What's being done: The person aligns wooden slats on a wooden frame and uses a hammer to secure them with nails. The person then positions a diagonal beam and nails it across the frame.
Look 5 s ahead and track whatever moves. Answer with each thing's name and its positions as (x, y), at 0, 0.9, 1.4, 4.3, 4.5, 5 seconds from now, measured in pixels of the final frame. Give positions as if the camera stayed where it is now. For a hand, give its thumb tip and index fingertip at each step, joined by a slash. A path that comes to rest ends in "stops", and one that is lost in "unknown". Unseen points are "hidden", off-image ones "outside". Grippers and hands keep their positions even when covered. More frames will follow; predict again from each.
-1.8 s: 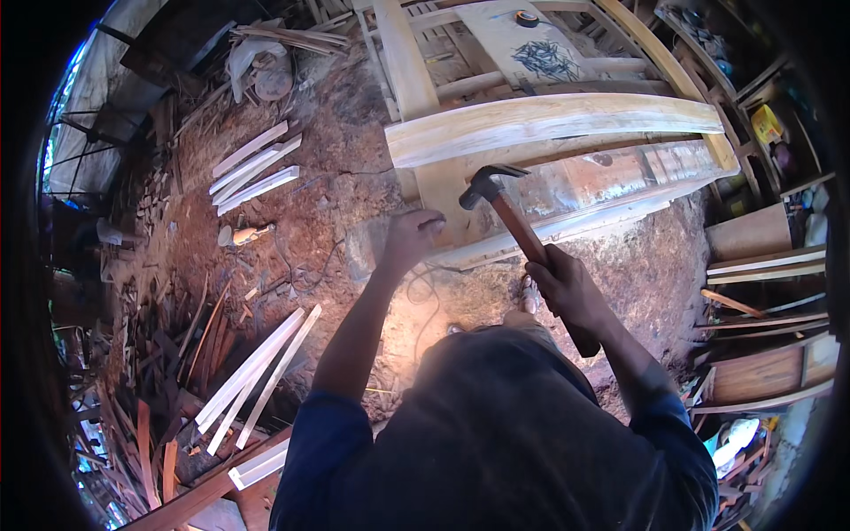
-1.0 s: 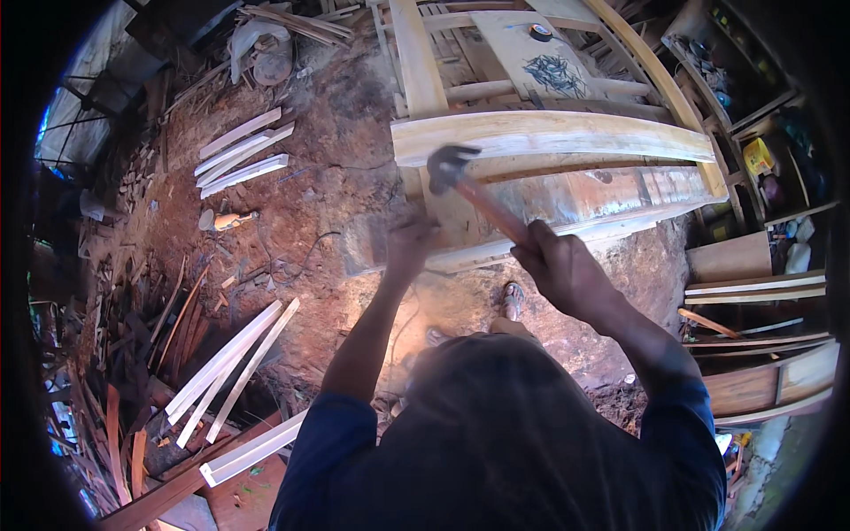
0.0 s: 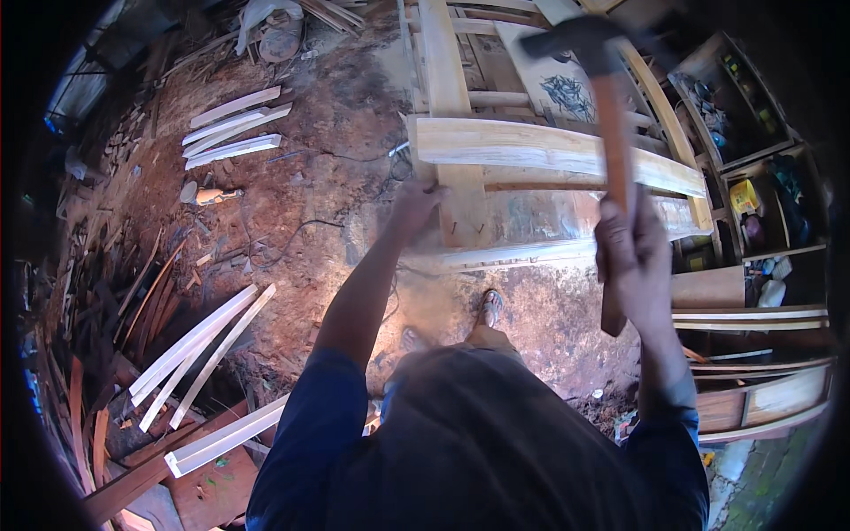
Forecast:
claw hammer with wooden handle: (616, 159) (596, 240) (616, 248) (560, 289) (547, 295) (529, 289)
left hand: (449, 193)/(442, 189) (435, 192)/(420, 195) (575, 111)/(575, 105) (410, 164)/(412, 179) (421, 160)/(419, 167) (466, 169)/(465, 171)
right hand: (599, 206)/(604, 211) (605, 261)/(614, 254) (628, 266)/(625, 271) (550, 296)/(543, 308) (539, 302)/(531, 315) (519, 298)/(514, 310)

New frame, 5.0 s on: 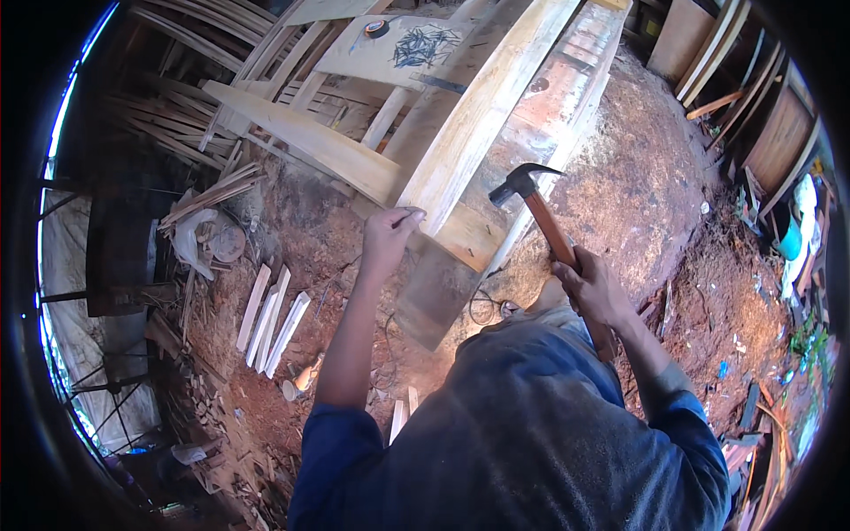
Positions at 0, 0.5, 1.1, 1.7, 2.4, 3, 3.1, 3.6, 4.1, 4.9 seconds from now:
claw hammer with wooden handle: (559, 244) (522, 238) (501, 219) (547, 182) (500, 227) (499, 238) (509, 220) (477, 156) (485, 182) (462, 170)
left hand: (418, 215)/(420, 215) (427, 216)/(426, 213) (429, 219)/(428, 215) (465, 164)/(430, 158) (474, 166)/(436, 160) (461, 162)/(428, 153) (455, 162)/(427, 152) (428, 165)/(436, 172) (463, 230)/(465, 224) (398, 203)/(401, 198)
right hand: (559, 263)/(567, 270) (533, 269)/(551, 268) (513, 260)/(531, 254) (548, 241)/(563, 221) (518, 265)/(530, 257) (513, 270)/(528, 261) (519, 256)/(536, 250) (469, 197)/(481, 181) (489, 217)/(496, 210) (479, 203)/(496, 191)

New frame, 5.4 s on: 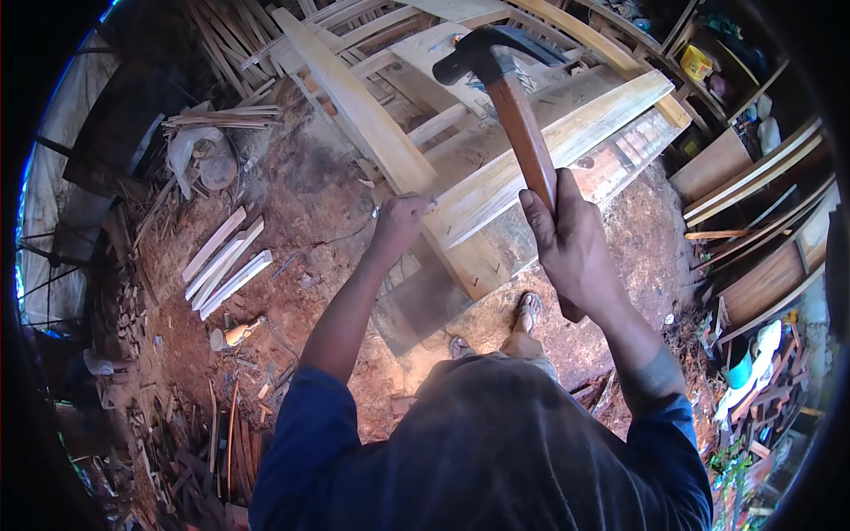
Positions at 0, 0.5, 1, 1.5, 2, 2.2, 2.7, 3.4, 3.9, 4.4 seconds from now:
claw hammer with wooden handle: (534, 159) (627, 133) (585, 125) (555, 164) (567, 153) (566, 91) (544, 95) stops
short wide pale wooden plank: (564, 141) (564, 141) (564, 141) (564, 141) (559, 157) (564, 147) (547, 176) (579, 152) (579, 150) (555, 115)
long pale wooden plank: (375, 126) (375, 126) (375, 126) (375, 126) (375, 126) (375, 126) (375, 126) (369, 118) (351, 154) (347, 93)
left hand: (426, 206)/(431, 201) (421, 209)/(420, 206) (421, 209)/(418, 209) (419, 210)/(417, 210) (424, 218)/(424, 229) (426, 222)/(433, 235) (419, 230)/(425, 251) (444, 202)/(383, 201) (398, 218)/(380, 215) (531, 151)/(497, 131)
right hand: (524, 205)/(542, 212) (604, 154)/(608, 170) (579, 165)/(582, 182) (551, 197)/(565, 207) (588, 174)/(595, 171) (586, 101)/(586, 92) (563, 128)/(565, 127) (644, 128)/(646, 127) (650, 150)/(653, 152) (634, 113)/(626, 125)

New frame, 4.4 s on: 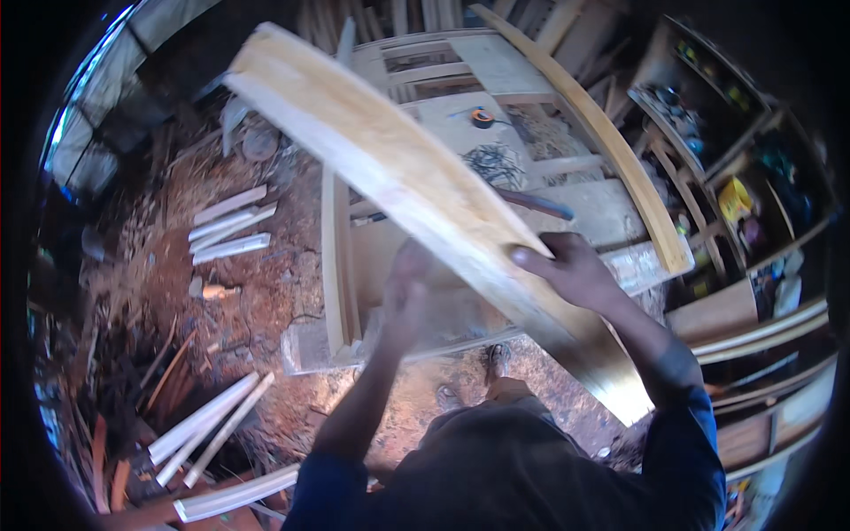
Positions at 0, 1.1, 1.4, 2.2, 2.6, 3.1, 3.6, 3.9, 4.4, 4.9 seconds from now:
claw hammer with wooden handle: (529, 202) (529, 202) (529, 202) (529, 202) (529, 202) (520, 199) (719, 292) (711, 316) (723, 325) (743, 310)
short wide pale wooden plank: (471, 232) (671, 205) (661, 260) (647, 257) (617, 255) (647, 241) (719, 224) (727, 219) stops
long yellowish wooden plank: (608, 133) (629, 148) (642, 156) (629, 137) (644, 165) (644, 165) (644, 165) (644, 165) (629, 168) (644, 178)
left hand: (402, 266)/(399, 235) (567, 295)/(550, 272) (570, 324)/(557, 306) (588, 304)/(586, 285) (586, 304)/(577, 275) (567, 308)/(560, 274) (660, 269)/(655, 245) (642, 168)/(620, 160) (636, 153)/(621, 155) (654, 180)/(643, 180)
right hand: (514, 259)/(535, 264) (628, 215)/(637, 188) (662, 208)/(656, 191) (667, 204)/(662, 190) (570, 207)/(566, 191) (530, 212)/(527, 202) (715, 299)/(716, 302) (709, 323)/(712, 332) (719, 330)/(723, 343) (740, 311)/(735, 320)

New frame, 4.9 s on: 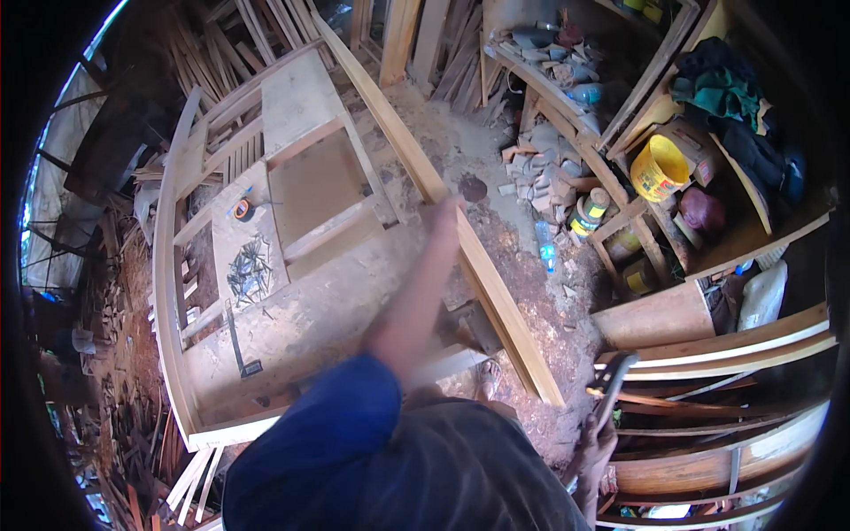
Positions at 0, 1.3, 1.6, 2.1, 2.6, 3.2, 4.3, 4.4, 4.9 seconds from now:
claw hammer with wooden handle: (602, 414) (541, 398) (534, 385) (555, 392) (577, 402) (561, 389) (538, 388) (519, 396) (510, 403)
short wide pale wooden plank: (332, 405) (358, 392) (354, 396) (374, 411) (377, 413) (376, 418) (351, 402) (347, 405) (352, 401)
long yellowish wooden plank: (441, 199) (428, 249) stops
left hand: (454, 199)/(445, 199) (377, 393)/(363, 367) (356, 408)/(344, 391) (362, 428)/(380, 391) (373, 434)/(386, 398) (369, 436)/(386, 399) (317, 423)/(300, 399) (301, 436)/(295, 411) (300, 431)/(297, 405)
right hand: (593, 416)/(590, 422) (532, 412)/(542, 417) (527, 397)/(537, 401) (551, 408)/(559, 413) (560, 416)/(564, 413) (565, 402)/(571, 407) (533, 403)/(544, 410) (515, 411)/(528, 415) (508, 417)/(520, 421)

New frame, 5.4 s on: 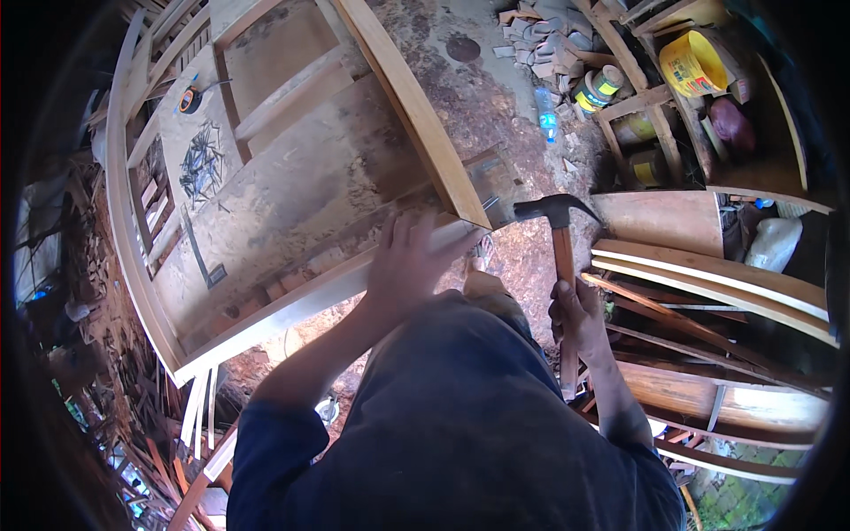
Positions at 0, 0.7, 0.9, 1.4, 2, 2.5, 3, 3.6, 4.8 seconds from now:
claw hammer with wooden handle: (566, 281) (578, 261) (608, 238) (590, 243) (636, 219) (675, 194) (631, 216) (624, 219) (562, 260)
short wide pale wooden plank: (325, 295) (330, 290) (330, 287) (344, 279) (344, 276) (341, 281) (326, 288) stops
left hand: (464, 279)/(474, 230) (441, 254)/(478, 224) (454, 260)/(480, 223) (437, 259)/(478, 225) (432, 252)/(472, 229) (432, 265)/(463, 238) (459, 281)/(462, 234) (338, 305)/(330, 278) (335, 294)/(324, 272)
right hand: (566, 278)/(557, 297) (579, 254)/(568, 276) (613, 228)/(598, 251) (587, 240)/(590, 265) (646, 211)/(638, 225) (674, 182)/(673, 197) (631, 205)/(627, 227) (619, 205)/(617, 219) (562, 265)/(551, 270)

